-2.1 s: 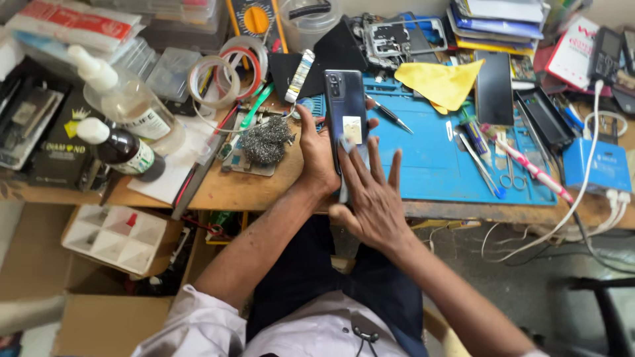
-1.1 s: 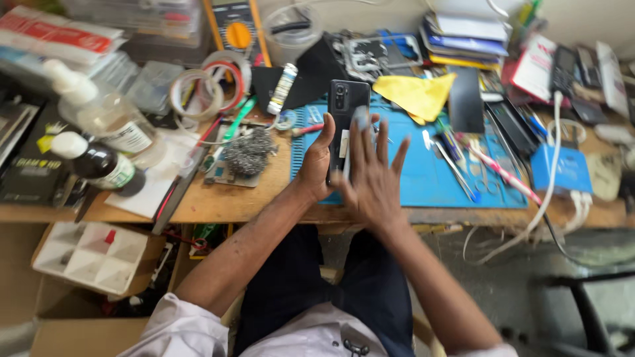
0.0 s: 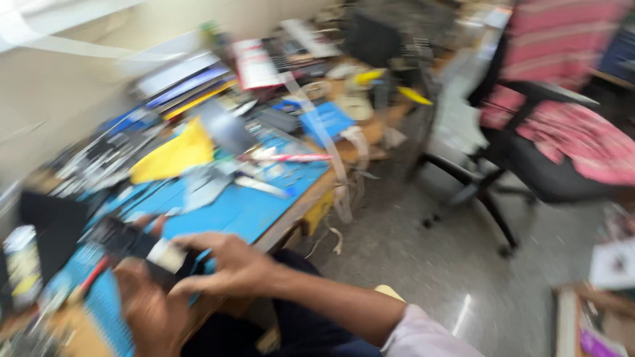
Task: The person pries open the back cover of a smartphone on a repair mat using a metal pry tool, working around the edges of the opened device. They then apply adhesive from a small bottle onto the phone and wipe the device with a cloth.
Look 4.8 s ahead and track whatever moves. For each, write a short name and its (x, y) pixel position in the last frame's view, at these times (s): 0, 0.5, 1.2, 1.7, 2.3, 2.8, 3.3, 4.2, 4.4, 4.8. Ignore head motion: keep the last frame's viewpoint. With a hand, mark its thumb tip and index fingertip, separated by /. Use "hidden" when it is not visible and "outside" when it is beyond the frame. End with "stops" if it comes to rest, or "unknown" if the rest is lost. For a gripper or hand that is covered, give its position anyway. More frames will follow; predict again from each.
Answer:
dark smartphone body: (144, 253) (157, 256) (173, 266) (223, 198) (217, 189) (232, 173) (185, 253) (172, 260) stops
dark phone back cover: (147, 250) (163, 253) (219, 189) stops
black foam pad: (50, 238) (50, 238) (50, 238) (50, 238) (10, 200) (179, 258) (131, 303) stops
left hand: (117, 269)/(118, 227) (107, 230)/(118, 197) (140, 283)/(148, 241) (137, 263)/(121, 236) (11, 208)/outside (241, 275)/(231, 242) (177, 298)/(112, 269) outside outside outside
right hand: (179, 294)/(172, 243) (196, 286)/(186, 251) (242, 233)/(229, 195) (248, 225)/(233, 190) (246, 220)/(244, 173) (254, 208)/(257, 163) (230, 249)/(188, 221) (239, 211)/(225, 180) (236, 229)/(224, 197) (226, 231)/(212, 195)

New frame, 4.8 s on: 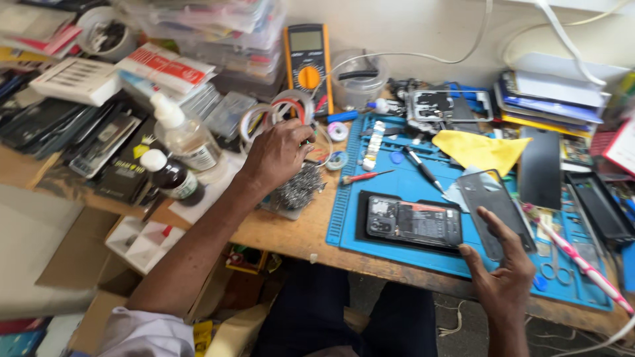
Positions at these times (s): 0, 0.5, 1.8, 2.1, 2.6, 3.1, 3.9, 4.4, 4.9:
glue tube with blue cap: (387, 107) (387, 107) (408, 290) (398, 295) (387, 294) (297, 187) (313, 153) stops
metal tweezers: hidden hidden hidden hidden hidden hidden outside (440, 217) (408, 193)
left hand: (311, 147)/(311, 137) (366, 116)/(372, 100) (371, 316)/(371, 308) (363, 310)/(363, 303) (355, 282)/(356, 274) (260, 209)/(259, 202) (353, 235)/(349, 188) (370, 244)/(356, 168) (366, 237)/(360, 197)
right hand: (458, 244)/(486, 211) (464, 243)/(494, 213) (433, 283)/(435, 261) (428, 302)/(435, 278) (398, 307)/(402, 288) (476, 260)/(475, 243) outside/(620, 325) (406, 219)/(406, 209) (380, 191)/(383, 187)

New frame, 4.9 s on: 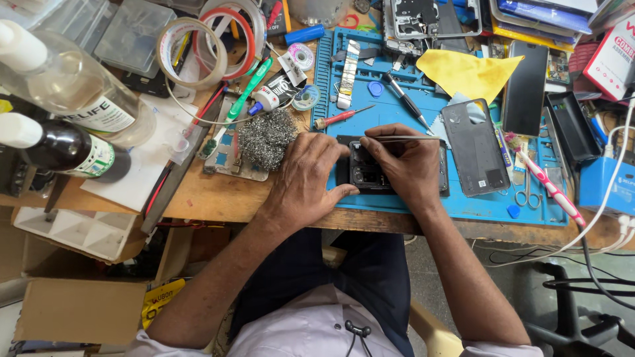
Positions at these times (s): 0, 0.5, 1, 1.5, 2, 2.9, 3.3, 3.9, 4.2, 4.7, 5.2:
metal tweezers: (399, 139) (397, 139) (397, 138) (422, 129) (447, 158) (401, 188) (397, 190) (402, 187) (400, 187) (402, 186) (392, 183)
left hand: (354, 194)/(346, 149) (354, 194)/(342, 159) (354, 193)/(342, 159) (351, 176)/(342, 151) (359, 137)/(351, 135) (360, 196)/(348, 116) (360, 195)/(347, 116) (360, 195)/(346, 118) (360, 196)/(347, 119) stops
right hand: (366, 139)/(369, 133) (362, 144)/(364, 138) (363, 143)/(366, 137) (381, 132)/(383, 129) (407, 155)/(410, 148) (370, 178)/(373, 164) (366, 178)/(367, 165) (372, 176)/(371, 165) (370, 174)/(370, 164) (370, 176)/(369, 165) (364, 172)/(367, 160)

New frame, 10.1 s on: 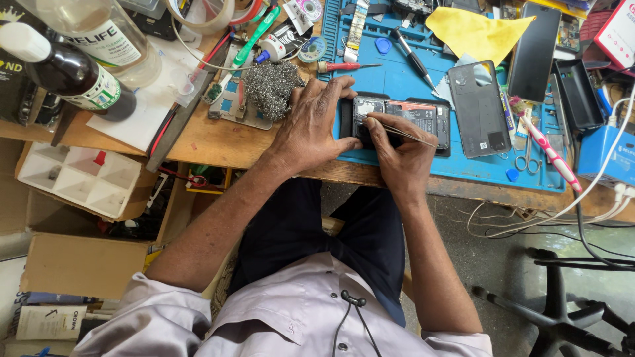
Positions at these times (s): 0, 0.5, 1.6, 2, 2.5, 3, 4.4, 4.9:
metal tweezers: (401, 133) (403, 134) (393, 125) (388, 125) (429, 127) (440, 141) (472, 174) (401, 119)
left hand: (360, 150)/(352, 80) (360, 151)/(351, 80) (358, 150)/(351, 81) (357, 148)/(350, 82) (360, 126)/(358, 88) (362, 98)/(356, 95) (364, 164)/(362, 92) (364, 161)/(355, 95)
right hand: (371, 121)/(371, 111) (373, 122)/(374, 112) (368, 113)/(371, 103) (364, 111)/(366, 100) (410, 111)/(412, 98) (420, 131)/(424, 116) (454, 159)/(457, 147) (378, 107)/(380, 100)

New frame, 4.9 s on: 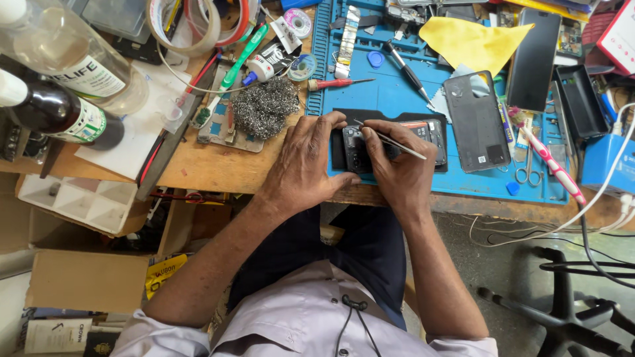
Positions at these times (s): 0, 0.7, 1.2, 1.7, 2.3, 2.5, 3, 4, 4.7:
metal tweezers: (391, 140) (410, 132) (429, 129) (418, 135) (429, 139) (475, 142) (450, 143) (454, 144) (460, 144)
left hand: (355, 183)/(343, 118) (354, 180)/(342, 122) (354, 181)/(357, 139) stops
right hand: (367, 128)/(369, 121) (391, 124)/(393, 118) (399, 117)/(399, 111) (396, 125)/(398, 118) (412, 125)/(415, 119) (451, 127)/(452, 120) (429, 128)/(431, 121) (436, 127)/(437, 120) (437, 128)/(439, 122)

